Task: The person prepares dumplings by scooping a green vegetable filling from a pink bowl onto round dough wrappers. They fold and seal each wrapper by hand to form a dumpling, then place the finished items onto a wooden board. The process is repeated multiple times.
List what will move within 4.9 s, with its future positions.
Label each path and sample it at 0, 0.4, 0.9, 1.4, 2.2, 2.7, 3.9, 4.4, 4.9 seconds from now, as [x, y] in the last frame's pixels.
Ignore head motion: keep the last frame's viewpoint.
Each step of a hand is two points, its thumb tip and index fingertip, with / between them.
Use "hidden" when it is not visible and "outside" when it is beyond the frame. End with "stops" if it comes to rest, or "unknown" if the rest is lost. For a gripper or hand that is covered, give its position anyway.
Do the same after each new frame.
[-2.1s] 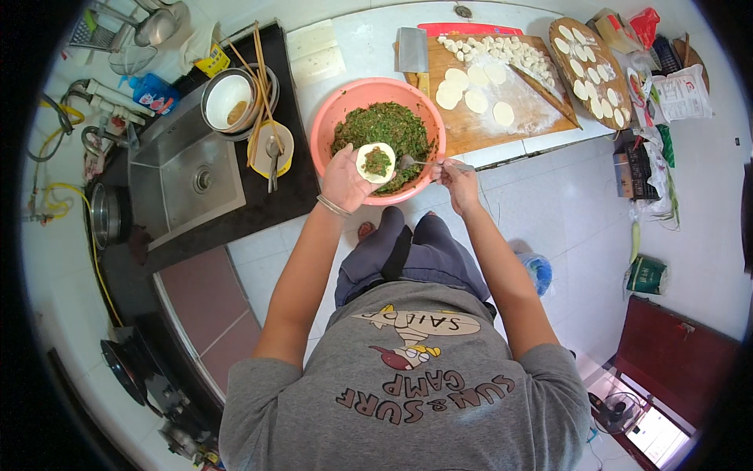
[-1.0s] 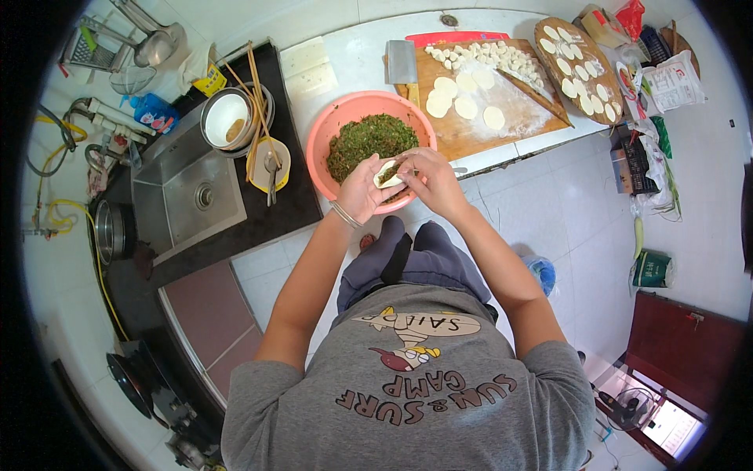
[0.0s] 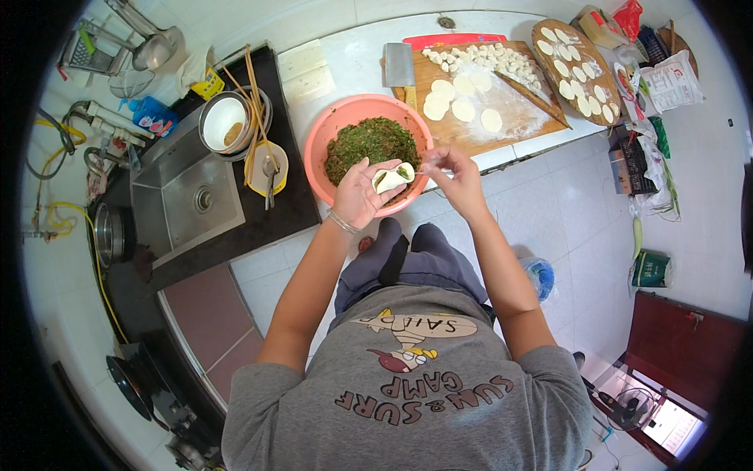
round dough wrapper with green filling: [393, 178] [398, 179] [398, 182] [400, 187] stops
left hand: [365, 157]/[399, 162] [374, 160]/[406, 165] [377, 163]/[406, 167] [383, 167]/[410, 171] [384, 167]/[409, 172] [387, 167]/[411, 174] [390, 172]/[409, 177] [391, 171]/[411, 177] [386, 164]/[409, 171]
right hand: [424, 169]/[427, 158] [417, 184]/[422, 174] [417, 185]/[421, 174] [417, 188]/[419, 182] [413, 193]/[417, 183] [416, 190]/[423, 182] [416, 191]/[414, 176] [415, 191]/[420, 187] [413, 188]/[409, 175]

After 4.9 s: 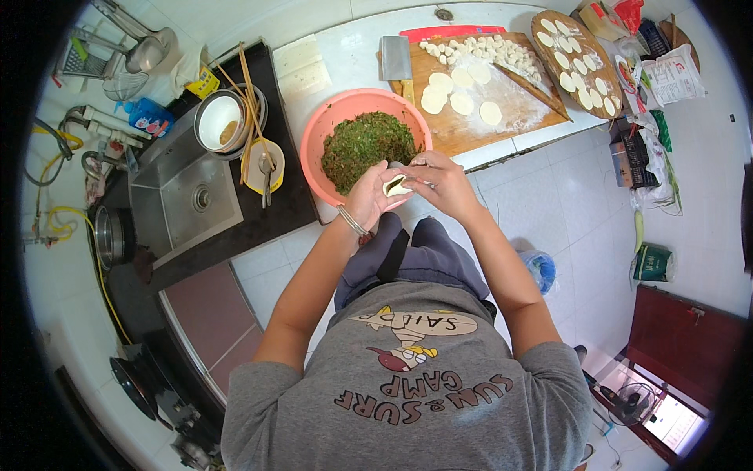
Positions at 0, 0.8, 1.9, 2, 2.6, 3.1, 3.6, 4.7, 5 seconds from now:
round dough wrapper with green filling: [397, 186] [400, 170] [404, 179] [405, 180] [410, 186] [413, 190] [413, 188] [450, 165] [470, 156]
left hand: [382, 160]/[406, 166] [373, 156]/[408, 156] [383, 162]/[412, 162] [386, 162]/[415, 162] [390, 163]/[417, 165] [388, 161]/[420, 168] [387, 157]/[418, 166] [414, 141]/[456, 146] [433, 134]/[474, 138]
right hand: [411, 184]/[406, 171] [414, 174]/[410, 161] [411, 177]/[408, 160] [411, 177]/[408, 160] [410, 177]/[405, 164] [410, 178]/[410, 175] [414, 180]/[406, 173] [465, 169]/[474, 169] [501, 167]/[502, 161]

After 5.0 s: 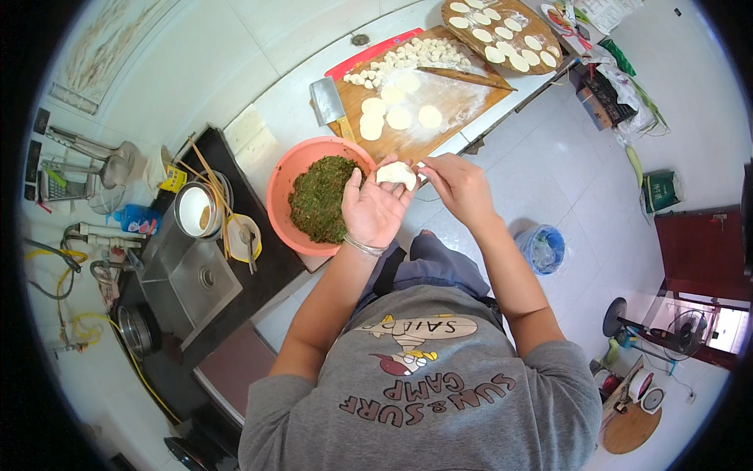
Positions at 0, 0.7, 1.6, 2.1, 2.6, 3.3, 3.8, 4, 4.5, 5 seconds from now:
round dough wrapper with green filling: [397, 174] [419, 163] [418, 169] [428, 175] [433, 178] [431, 182] [438, 188] [435, 190] [443, 197] [448, 200]
left hand: [353, 168]/[395, 155] [378, 157]/[418, 144] [381, 161]/[418, 150] [390, 162]/[430, 156] [397, 162]/[435, 160] [402, 162]/[438, 161] [410, 167]/[445, 168] [411, 168]/[445, 168] [425, 171]/[455, 176] [428, 165]/[463, 180]
right hand: [427, 173]/[427, 167] [439, 170]/[445, 169] [438, 175]/[443, 165] [453, 181]/[449, 173] [459, 179]/[454, 171] [456, 185]/[449, 172] [453, 185]/[451, 174] [455, 185]/[454, 177] [458, 188]/[456, 184] [463, 190]/[457, 182]

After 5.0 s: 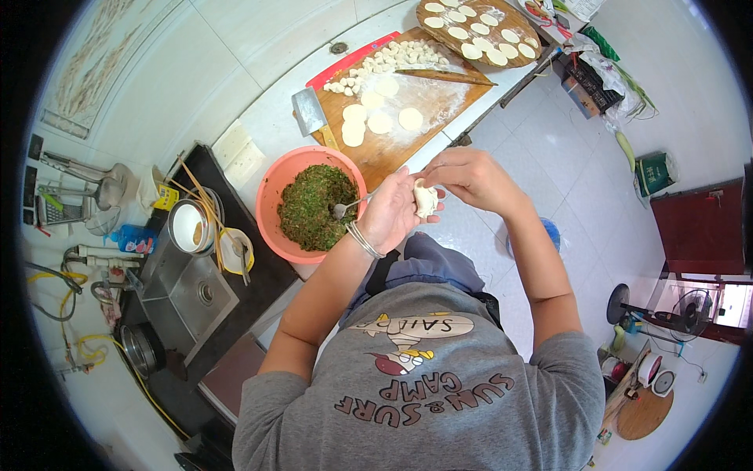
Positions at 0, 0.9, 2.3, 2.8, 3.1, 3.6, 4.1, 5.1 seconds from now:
round dough wrapper with green filling: [425, 199] [417, 184] [521, 124] [541, 77] [543, 43] [521, 42] [525, 42] [530, 34]
round dough wrapper: [526, 51] [526, 51] [526, 51] [526, 51] [526, 51] [526, 51] [526, 55] [497, 65]
left hand: [402, 166]/[440, 178] [386, 157]/[430, 162] [497, 106]/[524, 109] [520, 61]/[536, 72] [519, 53]/[527, 63] [517, 50]/[522, 59] [522, 59]/[519, 50] [495, 66]/[492, 67]
right hand: [439, 187]/[432, 180] [437, 172]/[428, 160] [524, 131]/[534, 113] [541, 81]/[545, 72] [543, 45]/[545, 41] [524, 45]/[524, 41] [535, 42]/[535, 40] [499, 62]/[498, 62]

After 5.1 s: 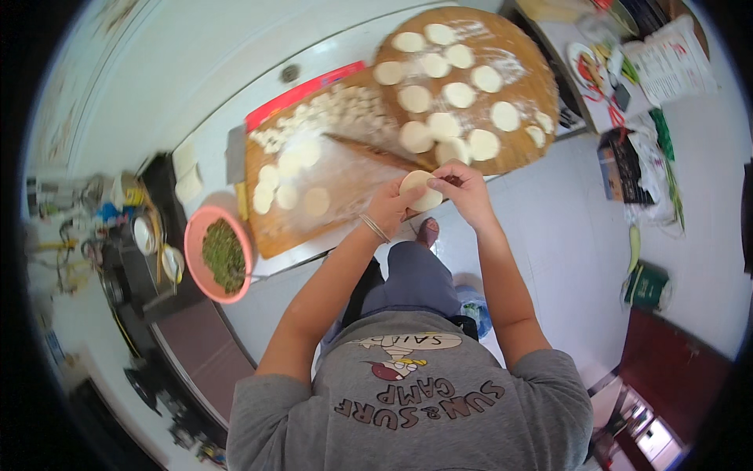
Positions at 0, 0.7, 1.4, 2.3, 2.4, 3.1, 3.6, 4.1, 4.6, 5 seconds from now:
metal spoon: [254, 277] [246, 278] [229, 281] [256, 266] [256, 265] [238, 281] [241, 270] [229, 280] [222, 291] [236, 277]
round dough wrapper: [421, 191] [212, 281] [213, 286] [212, 284] [213, 282] [208, 284] [209, 281] [209, 284] [219, 286] [220, 277]
left hand: [421, 186]/[428, 178] [209, 276]/[216, 269] [209, 281]/[217, 273] [207, 278]/[216, 272] [207, 275]/[216, 269] [195, 270]/[213, 265] [196, 267]/[214, 261] [196, 267]/[218, 266] [208, 268]/[227, 265] [207, 264]/[226, 261]
right hand: [433, 182]/[434, 179] [253, 285]/[251, 280] [231, 289]/[225, 281] [257, 259]/[256, 265] [258, 257]/[256, 262] [243, 279]/[240, 280] [250, 269]/[244, 268] [230, 281]/[229, 280] [222, 294]/[222, 292] [236, 278]/[235, 275]

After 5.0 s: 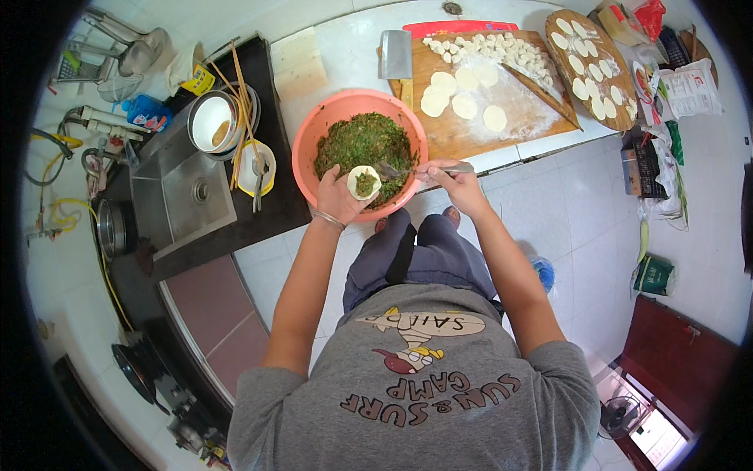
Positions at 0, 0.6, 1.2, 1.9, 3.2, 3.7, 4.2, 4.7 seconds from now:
metal spoon: [424, 171] [413, 187] [416, 176] [425, 170] [437, 149] [435, 161] stops
round dough wrapper: [364, 183] [374, 185] [375, 189] [372, 182] [367, 176] [383, 169] [453, 166] [493, 169]
left hand: [338, 166]/[367, 166] [346, 165]/[379, 168] [347, 168]/[382, 173] [340, 163]/[379, 164] [332, 165]/[369, 159] [347, 153]/[387, 148] [421, 135]/[464, 149] [468, 134]/[502, 153]
right hand: [430, 169]/[420, 169] [420, 182]/[411, 187] [429, 166]/[418, 168] [439, 160]/[426, 167] [445, 145]/[434, 148] [430, 168]/[429, 174] [471, 189]/[473, 179] [505, 189]/[506, 184]

